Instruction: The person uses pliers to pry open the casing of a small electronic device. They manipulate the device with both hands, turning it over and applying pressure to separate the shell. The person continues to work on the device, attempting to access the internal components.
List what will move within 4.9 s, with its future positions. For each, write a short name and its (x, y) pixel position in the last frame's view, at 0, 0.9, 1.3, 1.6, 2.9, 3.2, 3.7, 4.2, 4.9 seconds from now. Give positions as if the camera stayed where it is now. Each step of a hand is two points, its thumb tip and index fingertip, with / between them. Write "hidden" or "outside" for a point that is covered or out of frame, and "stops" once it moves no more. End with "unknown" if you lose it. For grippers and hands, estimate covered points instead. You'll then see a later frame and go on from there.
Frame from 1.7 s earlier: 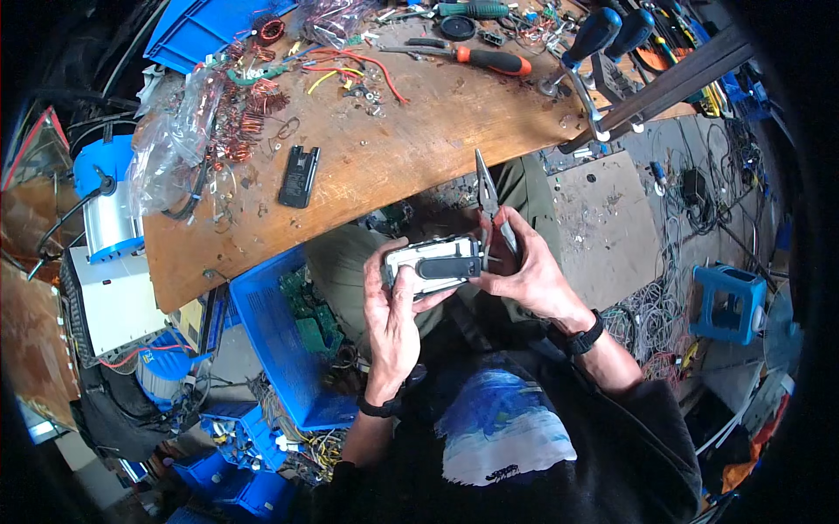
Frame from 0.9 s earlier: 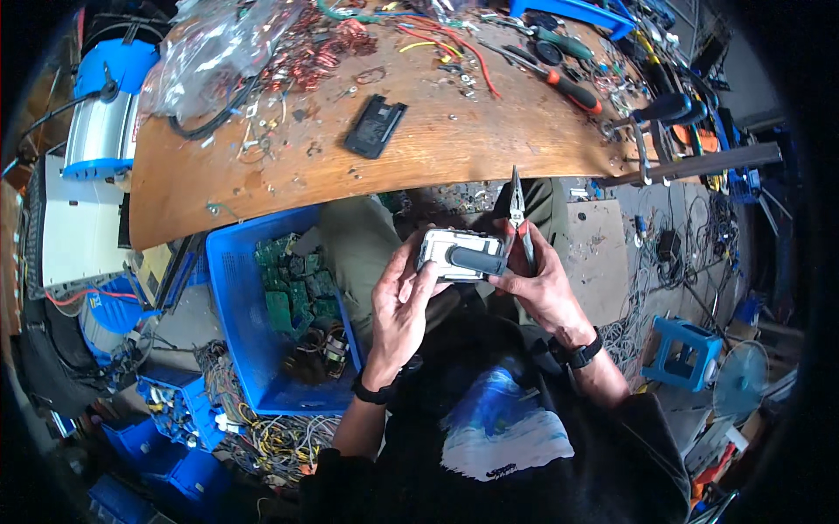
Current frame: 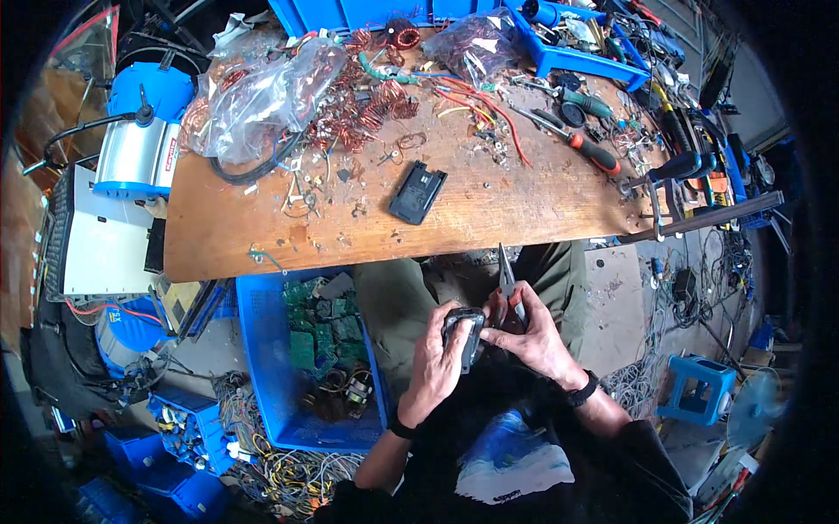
black walkie-talkie body with silver back and belt clip: (464, 338) (517, 315) (520, 321) (525, 313) (535, 318) (529, 319) (527, 317) stops
needle-nose pliers with red and gray handles: (507, 290) (568, 267) (569, 268) (576, 267) (580, 272) (578, 273) (576, 273) (578, 274) (577, 282)
left hand: (465, 321)/(457, 305) (510, 309)/(514, 295) (496, 297)/(522, 312) (512, 302)/(517, 298) unknown
right hand: (484, 333)/(507, 310) (537, 302)/(551, 279) (546, 296)/(554, 280) (554, 293)/(558, 276) (563, 303)/(562, 279) (564, 298)/(561, 280) (566, 294)/(558, 278) (567, 299)/(560, 277) (555, 323)/(561, 280)

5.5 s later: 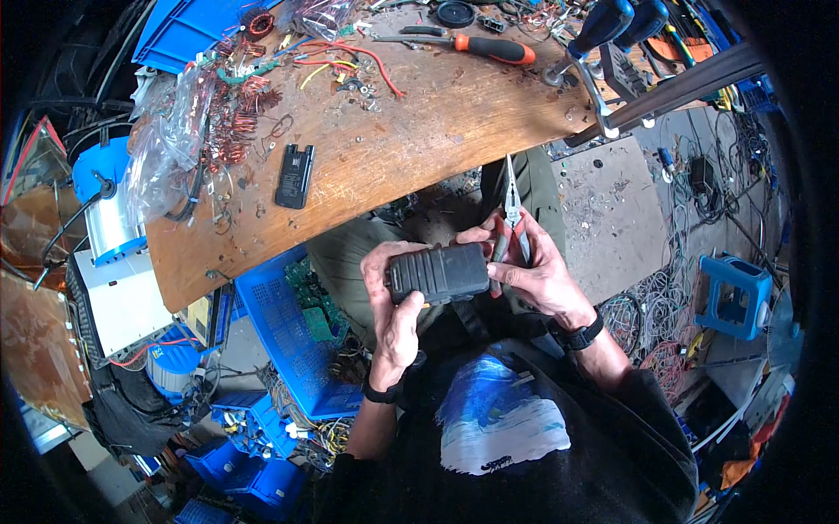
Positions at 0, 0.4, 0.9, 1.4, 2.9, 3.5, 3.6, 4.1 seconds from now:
black walkie-talkie body with silver back and belt clip: (439, 274) (441, 277) (447, 280) (460, 276) (443, 274) (445, 269) (437, 266) (428, 238)
needle-nose pliers with red and gray handles: (513, 214) (512, 215) (511, 215) (514, 215) (506, 231) (509, 228) (501, 221) (495, 222)
left hand: (416, 294)/(400, 243) (425, 303)/(395, 247) (446, 306)/(402, 255) (464, 315)/(425, 246) (426, 316)/(399, 244) (433, 312)/(403, 241) (437, 294)/(405, 228) (403, 206)/(404, 202)
right hand: (487, 270)/(489, 217) (487, 272)/(489, 219) (486, 270)/(489, 219) (499, 261)/(496, 217) (475, 300)/(487, 241) (476, 288)/(498, 244) (476, 283)/(495, 240) (492, 249)/(489, 241)

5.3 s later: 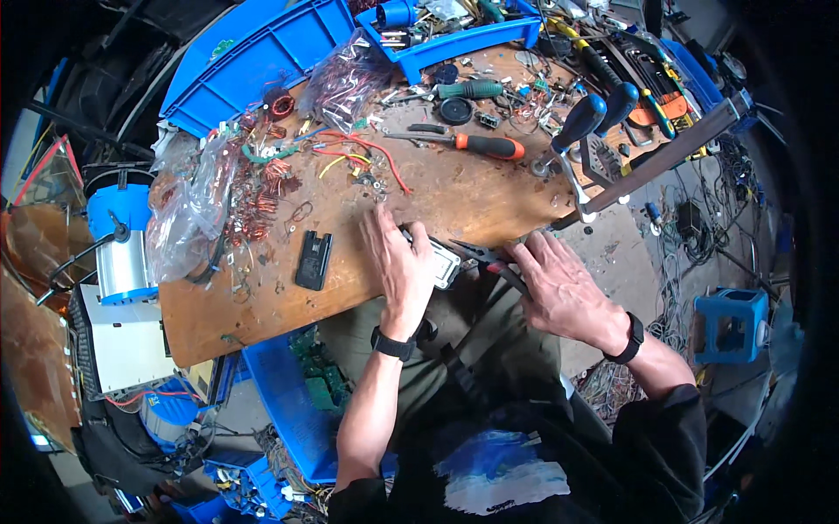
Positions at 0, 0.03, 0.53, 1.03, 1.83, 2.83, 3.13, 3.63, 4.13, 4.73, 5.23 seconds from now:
black walkie-talkie body with silver back and belt clip: (433, 259) (435, 259) (438, 259) (441, 257) (435, 258) (414, 240) (412, 250) (404, 257) (405, 256) (412, 249) (404, 248)
needle-nose pliers with red and gray handles: (496, 262) (496, 260) (490, 261) (489, 258) (484, 253) (471, 263) (466, 267) (470, 273) (468, 283) stops
left hand: (409, 223)/(386, 202) (407, 224)/(387, 203) (414, 226)/(386, 202) (422, 226)/(405, 205) (428, 224)/(420, 208) (412, 231)/(385, 227) (418, 231)/(383, 254) (413, 238)/(373, 263) (413, 246)/(376, 248) (424, 235)/(392, 251) (418, 238)/(389, 249)
right hand: (535, 290)/(515, 247) (534, 287)/(515, 246) (538, 290)/(516, 245) (531, 288)/(516, 252) (510, 264)/(508, 249) (500, 302)/(504, 280) (496, 298)/(492, 272) (498, 293)/(495, 259) (493, 306)/(495, 286) (478, 319)/(489, 323) (487, 319)/(476, 309)

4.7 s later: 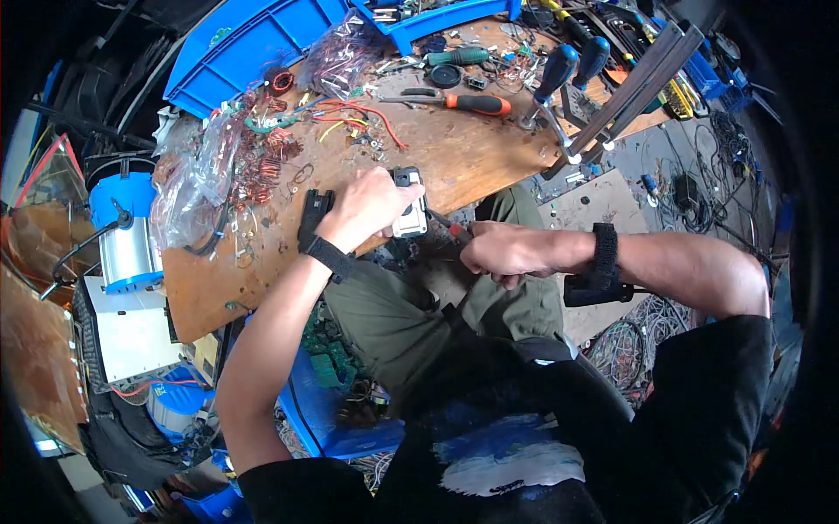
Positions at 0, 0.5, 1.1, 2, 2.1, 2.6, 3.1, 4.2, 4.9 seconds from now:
black walkie-talkie body with silver back and belt clip: (408, 203) (400, 202) (403, 205) (412, 252) (411, 255) (413, 260) (393, 257) (429, 262) (420, 265)
needle-nose pliers with red and gray handles: (454, 229) (459, 233) (473, 254) (473, 293) (474, 296) (474, 304) (500, 257) (476, 241) (498, 211)
left hand: (418, 189)/(389, 207) (413, 191)/(386, 204) (400, 187)/(388, 212) (390, 251)/(406, 243) (391, 255)/(403, 240) (391, 255)/(407, 234) (365, 261)/(386, 236) (388, 252)/(435, 245) (386, 255)/(448, 237)
right hand: (475, 263)/(486, 268) (484, 265)/(472, 257) (495, 289)/(471, 278) (497, 327)/(464, 321) (504, 334)/(470, 325) (507, 341)/(478, 341) (524, 288)/(507, 253) (468, 268)/(463, 235) (477, 253)/(478, 236)

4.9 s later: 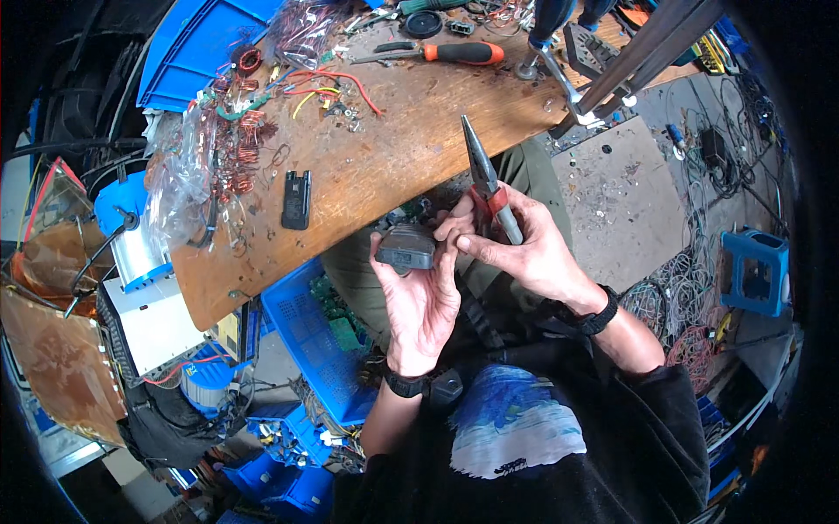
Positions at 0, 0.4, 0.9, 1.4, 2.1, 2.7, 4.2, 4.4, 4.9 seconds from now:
black walkie-talkie body with silver back and belt clip: (406, 248) (405, 249) (407, 247) (409, 247) (401, 248) (393, 251) (413, 220) (409, 217) (413, 224)
needle-nose pliers with red and gray handles: (489, 187) (490, 189) (505, 183) (499, 257) (495, 235) (492, 233) (485, 206) (486, 205) (495, 205)
left hand: (369, 239)/(437, 214) (370, 239)/(441, 214) (361, 245)/(427, 216) (359, 248)/(413, 215) (364, 256)/(405, 224) (374, 251)/(385, 232) (370, 217)/(411, 209) (376, 211)/(413, 213) (385, 219)/(405, 229)
right hand: (463, 241)/(465, 218) (463, 243)/(459, 217) (491, 230)/(477, 204) (529, 264)/(514, 234) (514, 243)/(513, 213) (519, 243)/(513, 222) (513, 218)/(508, 197) (518, 221)/(507, 196) (512, 212)/(509, 192)

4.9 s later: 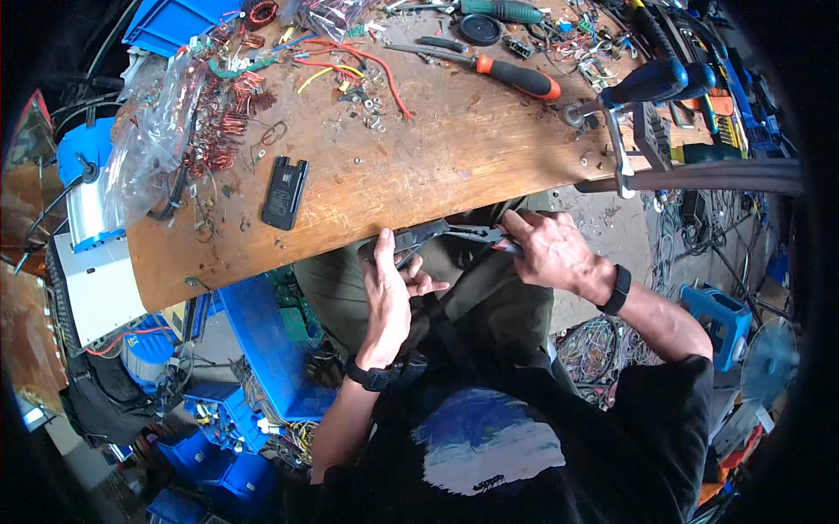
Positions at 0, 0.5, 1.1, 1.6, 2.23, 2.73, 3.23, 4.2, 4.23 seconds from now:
black walkie-talkie body with silver back and belt clip: (408, 241) (410, 242) (406, 252) (406, 265) (416, 277) (415, 269) (420, 261) (423, 249) (423, 248)
needle-nose pliers with red and gray handles: (497, 237) (497, 231) (503, 256) (523, 274) (514, 284) (514, 270) (523, 255) (510, 262) (509, 261)
left hand: (382, 233)/(394, 241) (376, 233)/(402, 245) (362, 242)/(413, 254) (354, 254)/(414, 238) (370, 253)/(431, 259) (375, 252)/(428, 283) (379, 259)/(432, 270) (385, 253)/(433, 253) (385, 252)/(432, 252)
right hand: (513, 248)/(514, 227) (517, 237)/(514, 216) (518, 263)/(532, 249) (539, 287)/(551, 266) (552, 296)/(547, 267) (546, 285)/(544, 261) (547, 277)/(545, 246) (528, 305)/(510, 269) (529, 302)/(513, 267)

